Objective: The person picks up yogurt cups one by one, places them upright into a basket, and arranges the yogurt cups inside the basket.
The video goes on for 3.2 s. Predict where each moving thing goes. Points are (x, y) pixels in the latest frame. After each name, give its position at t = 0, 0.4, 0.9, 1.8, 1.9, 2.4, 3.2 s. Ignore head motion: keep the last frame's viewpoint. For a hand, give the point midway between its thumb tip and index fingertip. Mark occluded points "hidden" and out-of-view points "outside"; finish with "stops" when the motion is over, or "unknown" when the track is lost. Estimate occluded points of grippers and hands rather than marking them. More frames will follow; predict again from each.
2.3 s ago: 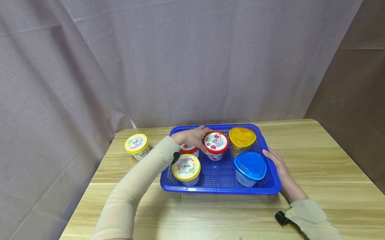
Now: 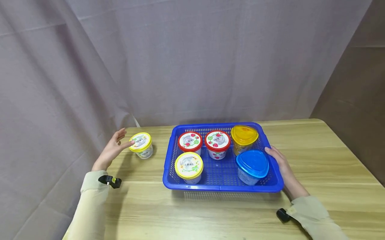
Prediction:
yellow-rimmed yogurt cup: (141, 145) (141, 145) (141, 144) (141, 144) (141, 142) (143, 132) (175, 129)
left hand: (136, 135) (139, 140) (144, 143) (145, 142) (144, 141) (146, 131) (177, 129)

